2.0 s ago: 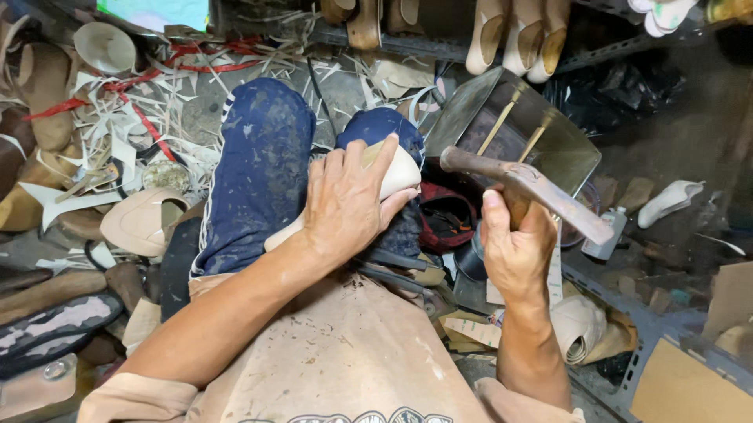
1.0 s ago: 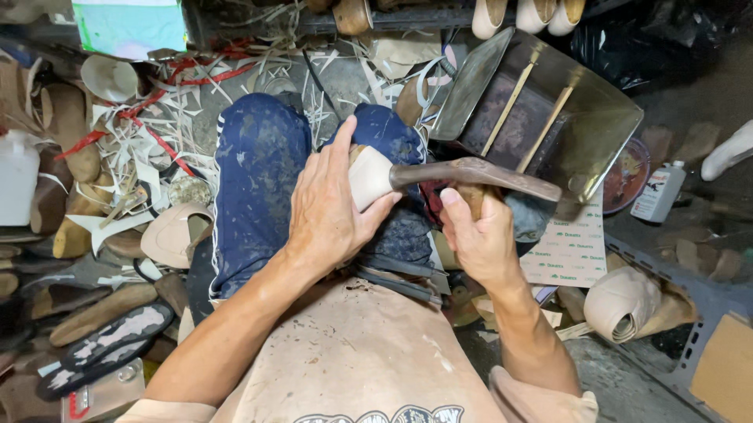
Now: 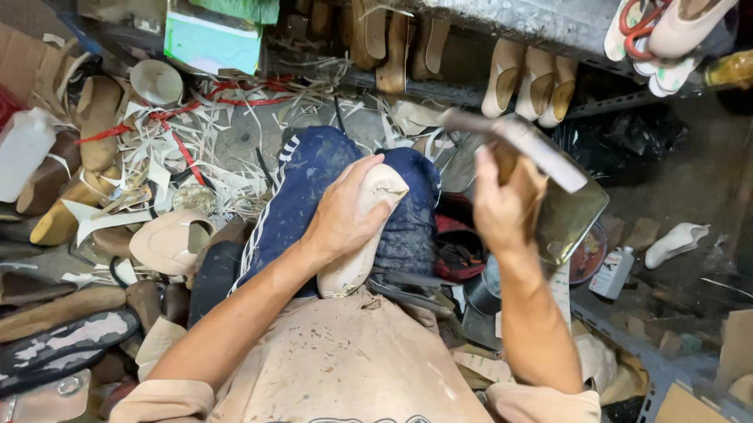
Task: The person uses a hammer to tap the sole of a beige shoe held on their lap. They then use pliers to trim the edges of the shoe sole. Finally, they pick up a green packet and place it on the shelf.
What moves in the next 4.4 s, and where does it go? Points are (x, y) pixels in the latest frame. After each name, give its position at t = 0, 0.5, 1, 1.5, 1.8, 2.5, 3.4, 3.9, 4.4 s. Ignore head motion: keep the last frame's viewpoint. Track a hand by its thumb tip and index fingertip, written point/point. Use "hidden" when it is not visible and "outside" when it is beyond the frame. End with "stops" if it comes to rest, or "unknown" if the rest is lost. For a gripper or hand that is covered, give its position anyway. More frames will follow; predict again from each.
beige shoe on a wooden last: (362, 235) (349, 244) (359, 242) (373, 281) (358, 295) (326, 232) (348, 289) (353, 301) (313, 230)
cobbler's hammer with wooden handle: (512, 150) (552, 20) (543, 83) stops
dark metal pliers: (406, 290) (406, 290) (406, 290) (383, 296) (437, 328) (418, 278) (410, 280) (416, 276) (365, 276)
left hand: (387, 206)/(383, 156) (382, 180)/(380, 189) (374, 199)/(392, 170) (384, 315)/(400, 256) (367, 328)/(334, 263) (350, 256)/(318, 184) (358, 323)/(326, 237) (369, 335)/(316, 269) (264, 203)/(297, 169)
right hand: (478, 153)/(485, 161) (533, 38)/outside (377, 203)/(398, 197) (390, 286)/(404, 270) (443, 318)/(433, 322) (412, 298)/(402, 282) (406, 298)/(408, 317) (408, 296)/(409, 320) (363, 296)/(352, 296)

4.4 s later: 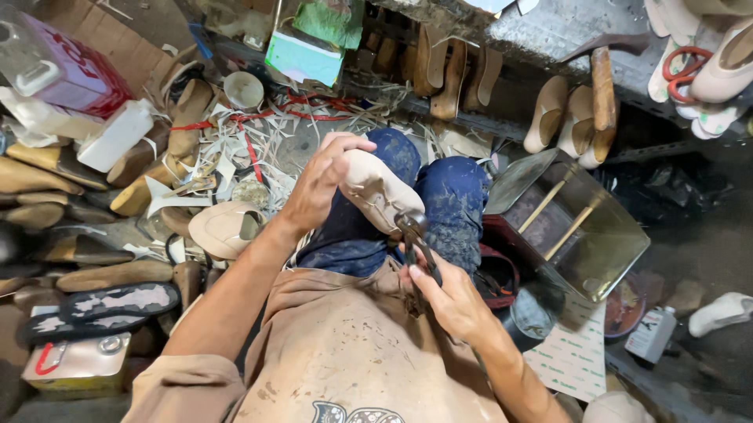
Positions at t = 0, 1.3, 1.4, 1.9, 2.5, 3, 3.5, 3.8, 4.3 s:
left hand: (348, 159)/(373, 143) (367, 122)/(401, 147) (375, 126)/(407, 150) (357, 149)/(389, 153) (388, 204)/(401, 178) (387, 209)/(396, 186) (389, 209)/(398, 191) (384, 208)/(394, 192) (390, 210)/(400, 194)
right hand: (412, 266)/(400, 268) (447, 276)/(435, 232) (473, 268)/(451, 246) (439, 269)/(440, 256) (435, 256)/(426, 230) (457, 261)/(445, 235) (447, 266)/(427, 228) (441, 254)/(432, 233) (425, 281)/(427, 250)

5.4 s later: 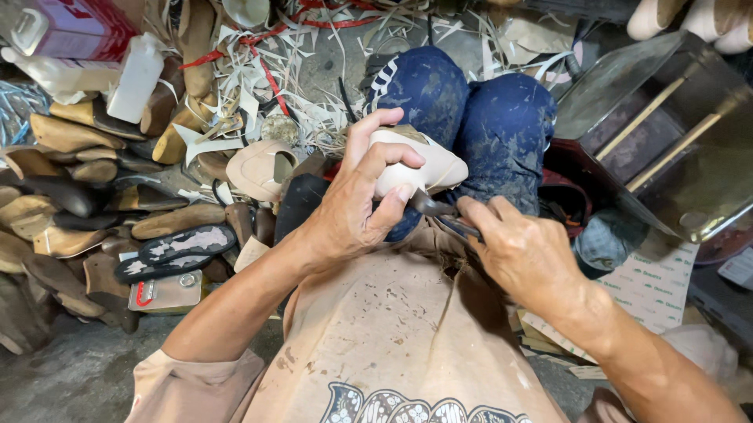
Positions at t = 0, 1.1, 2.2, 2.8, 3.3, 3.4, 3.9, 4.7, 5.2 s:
dark metal pliers: (445, 216) (424, 224) (416, 218) (405, 226) (380, 245) (393, 237) (418, 209) (410, 214) (457, 251)
left hand: (405, 189)/(418, 161) (404, 196)/(418, 162) (391, 192)/(392, 151) (392, 197)/(389, 151) (372, 177)/(368, 135) (363, 169)/(362, 130) (378, 178)/(374, 133) (381, 190)/(376, 142) (367, 187)/(360, 146)
right hand: (477, 231)/(464, 204) (439, 250)/(438, 219) (431, 241)/(430, 222) (413, 244)/(412, 228) (389, 259)/(386, 242) (400, 250)/(394, 233) (436, 231)/(432, 215) (419, 237)/(420, 222) (465, 270)/(473, 254)

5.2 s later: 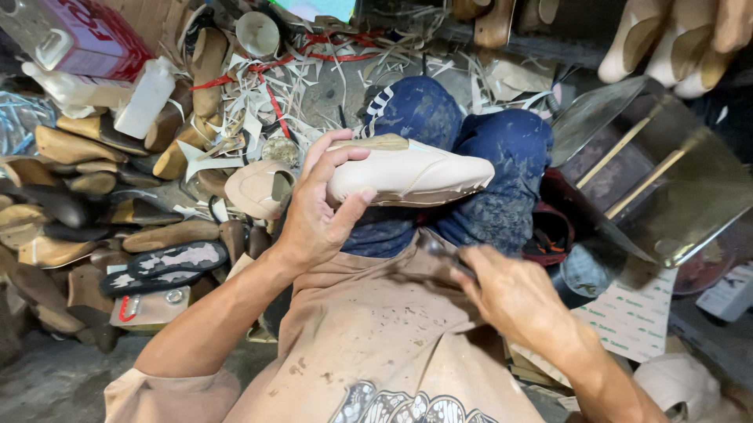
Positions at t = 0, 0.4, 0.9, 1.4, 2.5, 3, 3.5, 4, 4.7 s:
beige shoe on a wooden last: (408, 172) (440, 135) (473, 173) (475, 179) (440, 176) (453, 174) (400, 201) (454, 181) (458, 179)
cobbler's hammer with wooden handle: (732, 24) (732, 24) outside (572, 176) (464, 221) (477, 236) (542, 219) (564, 276) (443, 254)
dark metal pliers: (449, 258) (589, 225) (464, 259) hidden hidden hidden hidden hidden hidden
left hand: (369, 191)/(364, 154) (381, 121)/(384, 95) (432, 148)/(434, 127) (445, 150)/(446, 137) (383, 144)/(414, 97) (386, 139)/(409, 81) (457, 150)/(487, 112) (482, 202)/(474, 156) (489, 205)/(484, 158)
right hand: (456, 277)/(464, 263) (564, 243)/(549, 208) (686, 13)/outside (546, 187)/(524, 212) (488, 206)/(497, 200) (496, 207)/(488, 232) (548, 195)/(541, 230) (583, 254)/(589, 238) (482, 219)/(503, 210)

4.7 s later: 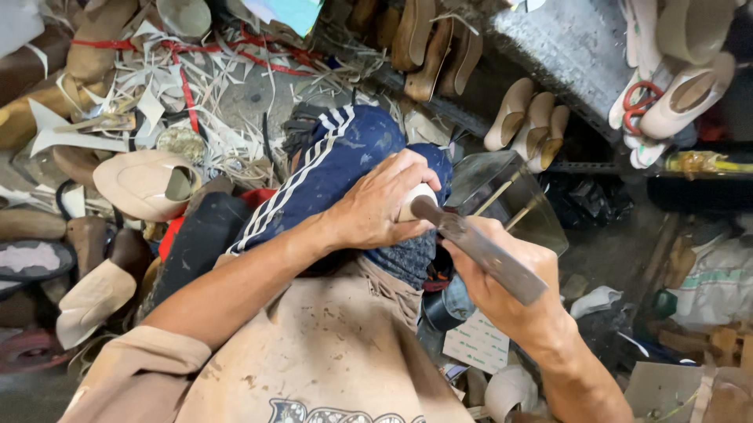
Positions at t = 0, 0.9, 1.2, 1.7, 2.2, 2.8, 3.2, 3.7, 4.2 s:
beige shoe on a wooden last: (414, 203) (396, 206) (388, 204) (383, 200) (375, 204) (394, 207) (385, 210) stops
cobbler's hammer with wooden handle: (476, 247) (496, 236) (474, 233) (476, 235) (497, 246) (494, 217) (429, 208) (426, 193) (444, 232)
left hand: (437, 228)/(438, 189) (423, 229)/(424, 190) (409, 227)/(417, 181) (396, 223)/(410, 171) (383, 220)/(393, 171) (366, 193)/(379, 151) (363, 193)/(377, 155) (366, 193)/(380, 158) (358, 195)/(373, 155)
right hand: (444, 237)/(458, 232) (455, 229)/(470, 227) (439, 232)/(453, 229) (446, 230)/(451, 223) (489, 243)/(459, 256) (462, 216)/(453, 215) (409, 202)/(423, 208) (400, 197)/(430, 203) (422, 223)/(423, 223)

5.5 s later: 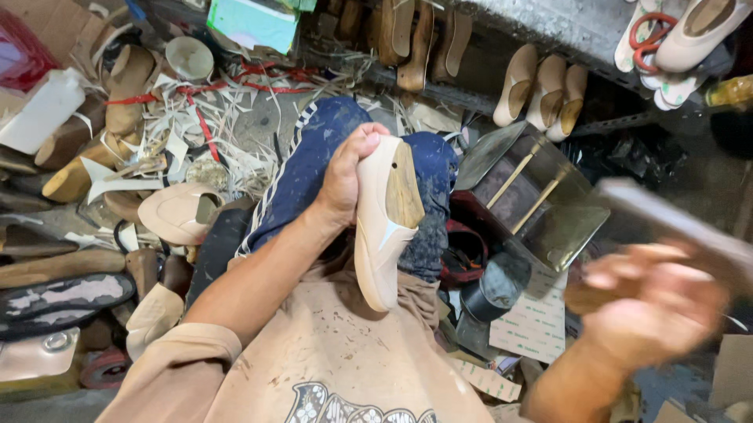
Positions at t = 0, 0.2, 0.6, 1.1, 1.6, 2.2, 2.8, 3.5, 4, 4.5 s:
beige shoe on a wooden last: (386, 221) (399, 255) (393, 231) (379, 196) (400, 183) (397, 187) (403, 184) (389, 185) (397, 183) (398, 182)
cobbler's hammer with wooden handle: (671, 241) (511, 243) (506, 236) (499, 239) (524, 193) (498, 139) (511, 206) (446, 172) (444, 239) (474, 210)
left hand: (375, 140)/(386, 137) (412, 173)/(428, 175) (387, 157)/(400, 140) (354, 240)/(370, 175) (383, 212)/(393, 183) (375, 223)/(384, 181) (384, 216)/(390, 176) (391, 216)/(385, 180) (388, 211)/(381, 174) (391, 213)/(383, 174)
right hand: (656, 272)/(681, 281) (491, 253)/(487, 250) (494, 237)/(476, 260) (482, 241)/(471, 238) (508, 197)/(499, 191) (476, 147)/(464, 135) (490, 195)/(492, 207) (426, 177)/(435, 183) (432, 229)/(436, 236) (453, 203)/(457, 206)

